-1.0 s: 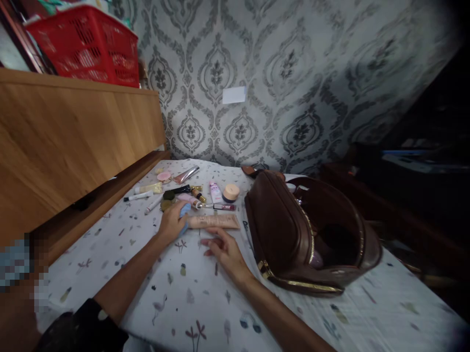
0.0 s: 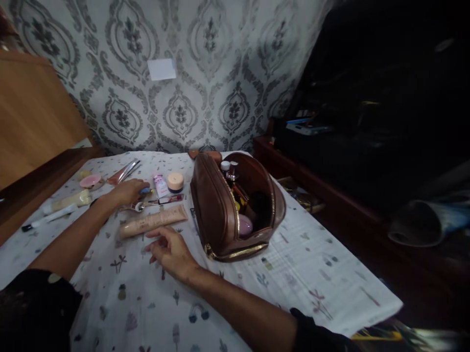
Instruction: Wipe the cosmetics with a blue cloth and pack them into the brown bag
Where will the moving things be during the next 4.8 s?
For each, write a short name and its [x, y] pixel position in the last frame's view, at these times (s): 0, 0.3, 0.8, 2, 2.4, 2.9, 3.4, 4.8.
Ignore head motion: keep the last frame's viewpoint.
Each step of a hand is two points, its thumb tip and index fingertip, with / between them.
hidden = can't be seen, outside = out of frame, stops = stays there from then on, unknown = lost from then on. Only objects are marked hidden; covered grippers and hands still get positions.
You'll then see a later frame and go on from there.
blue cloth: [145, 191] [135, 190] [156, 244] [137, 251] [135, 248] [138, 249] [135, 254] [139, 255]
small gold and black bottle: hidden hidden [171, 224] [152, 228] [148, 226] [152, 225] [152, 231] [158, 226]
left hand: [144, 193]/[147, 193] [142, 188]/[143, 184] [165, 234]/[164, 230] [140, 224]/[155, 226] [137, 221]/[153, 220] [141, 222]/[150, 222] [140, 223]/[152, 220] [144, 222]/[152, 228]
right hand: [148, 248]/[146, 240] [147, 240]/[149, 234] [160, 222]/[161, 229] [159, 221]/[165, 223] [156, 224]/[161, 224] [158, 221]/[168, 228] [161, 218]/[166, 232] [151, 231]/[156, 221]

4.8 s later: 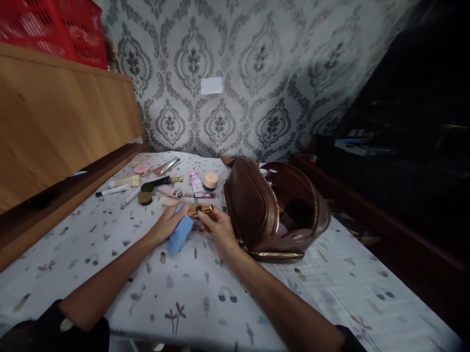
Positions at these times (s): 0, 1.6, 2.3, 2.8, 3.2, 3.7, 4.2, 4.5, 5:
blue cloth: [180, 232] [179, 230] [179, 230] [175, 227] [161, 213] [145, 198] [121, 197] [120, 193] [123, 199]
small gold and black bottle: [200, 210] [198, 220] [195, 218] [188, 218] [189, 215] [182, 215] stops
cream tube with white cap: [125, 182] [125, 182] [125, 182] [125, 182] [125, 182] [125, 182] [134, 181] [135, 187] [134, 188]
left hand: [188, 205]/[191, 213] [189, 206]/[184, 213] [189, 206]/[187, 210] [184, 204]/[182, 202] unknown
right hand: [197, 212]/[197, 206] [193, 223]/[191, 214] [193, 218]/[192, 219] [193, 229]/[189, 225] [190, 233]/[188, 234] [189, 231]/[183, 232] [191, 233]/[184, 235] stops

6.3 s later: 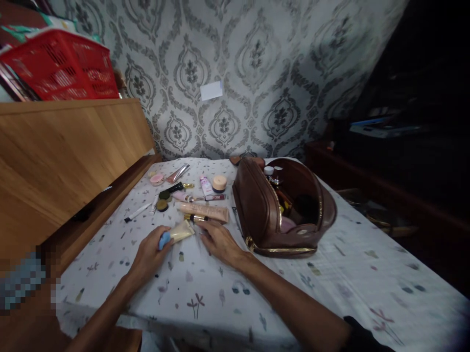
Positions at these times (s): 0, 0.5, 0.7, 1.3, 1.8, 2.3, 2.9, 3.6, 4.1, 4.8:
blue cloth: [164, 240] [163, 233] [195, 241] [177, 241] [164, 229] [202, 218] [198, 218] [199, 224] [183, 207] [199, 212]
cream tube with white cap: [180, 233] [188, 240] [189, 240] [193, 239] [188, 236] [207, 203] [209, 206] [216, 211] [205, 207] [201, 197]
left hand: [173, 237]/[172, 235] [173, 229]/[171, 232] [198, 239]/[198, 230] [182, 219]/[177, 226] [172, 206]/[170, 214] [198, 200]/[203, 201] [203, 205]/[204, 211] [207, 219]/[207, 212] [187, 195]/[184, 196] [205, 207]/[203, 207]
right hand: [201, 236]/[194, 225] [194, 251]/[192, 234] [195, 250]/[193, 234] [195, 250]/[195, 237] [193, 248]/[190, 237] [211, 214]/[205, 216] [208, 213]/[212, 216] [218, 203]/[223, 202] [210, 210]/[212, 205] [209, 212]/[210, 217]

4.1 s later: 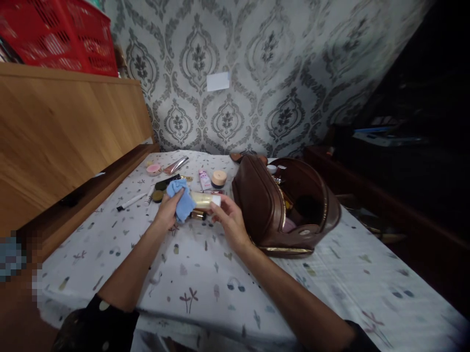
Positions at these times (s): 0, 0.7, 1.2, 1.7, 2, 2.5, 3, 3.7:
blue cloth: [181, 198] [198, 205] [182, 201] [191, 204] [190, 204] [189, 204] [201, 212] [196, 207]
cream tube with white cap: [203, 200] [201, 190] [198, 208] [200, 194] [199, 194] [202, 202] [228, 200] [224, 202]
left hand: [186, 187]/[182, 187] [205, 200]/[202, 200] [183, 184]/[181, 187] [195, 194]/[192, 194] [194, 194]/[189, 193] [194, 191]/[194, 191] [208, 204]/[204, 199] [199, 194]/[197, 195]
right hand: [211, 204]/[212, 198] [210, 206]/[209, 211] [203, 207]/[199, 217] [209, 203]/[204, 212] [207, 206]/[202, 212] [201, 214]/[197, 214] [208, 206]/[211, 198] [212, 203]/[213, 200]

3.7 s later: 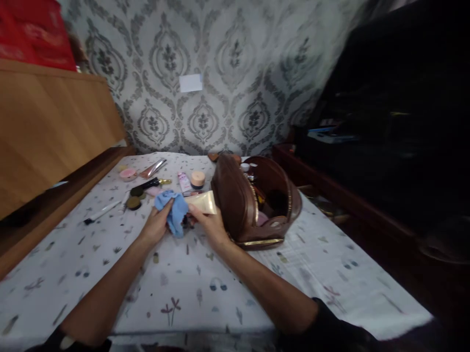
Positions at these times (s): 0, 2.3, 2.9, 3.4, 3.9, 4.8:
blue cloth: [173, 211] [171, 213] [174, 222] [184, 245] [262, 258] [275, 267]
cream tube with white cap: [201, 203] [193, 207] [197, 205] [218, 246] [344, 167] [291, 186]
left hand: [176, 197]/[174, 198] [179, 208]/[179, 206] [181, 202]/[186, 218] [193, 217]/[198, 242] [251, 258]/[270, 227] [256, 254]/[272, 237]

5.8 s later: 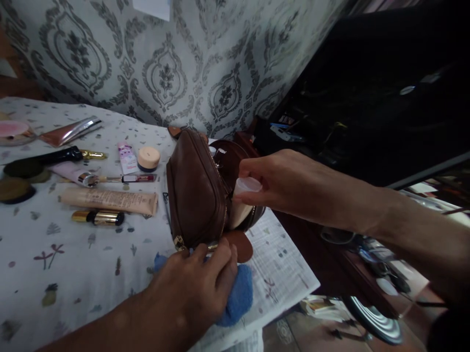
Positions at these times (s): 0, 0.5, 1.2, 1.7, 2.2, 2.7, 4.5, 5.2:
blue cloth: [235, 293] [235, 292] [231, 290] [230, 286] [230, 292] [233, 293] [214, 254] [131, 211]
cream tube with white cap: [244, 200] [242, 207] [240, 209] [242, 212] [239, 207] stops
left hand: [215, 265]/[232, 247] [215, 267]/[230, 247] [203, 276]/[230, 249] [188, 282]/[230, 246] [188, 275]/[240, 247] [204, 275]/[245, 249] [196, 235]/[229, 220] [121, 212]/[133, 201]
right hand: [237, 195]/[250, 190] [241, 210]/[244, 203] [239, 213]/[240, 201] [248, 203]/[238, 184] [243, 216]/[251, 208] [254, 217]/[244, 206] [250, 273]/[256, 242] [160, 270]/[144, 270]

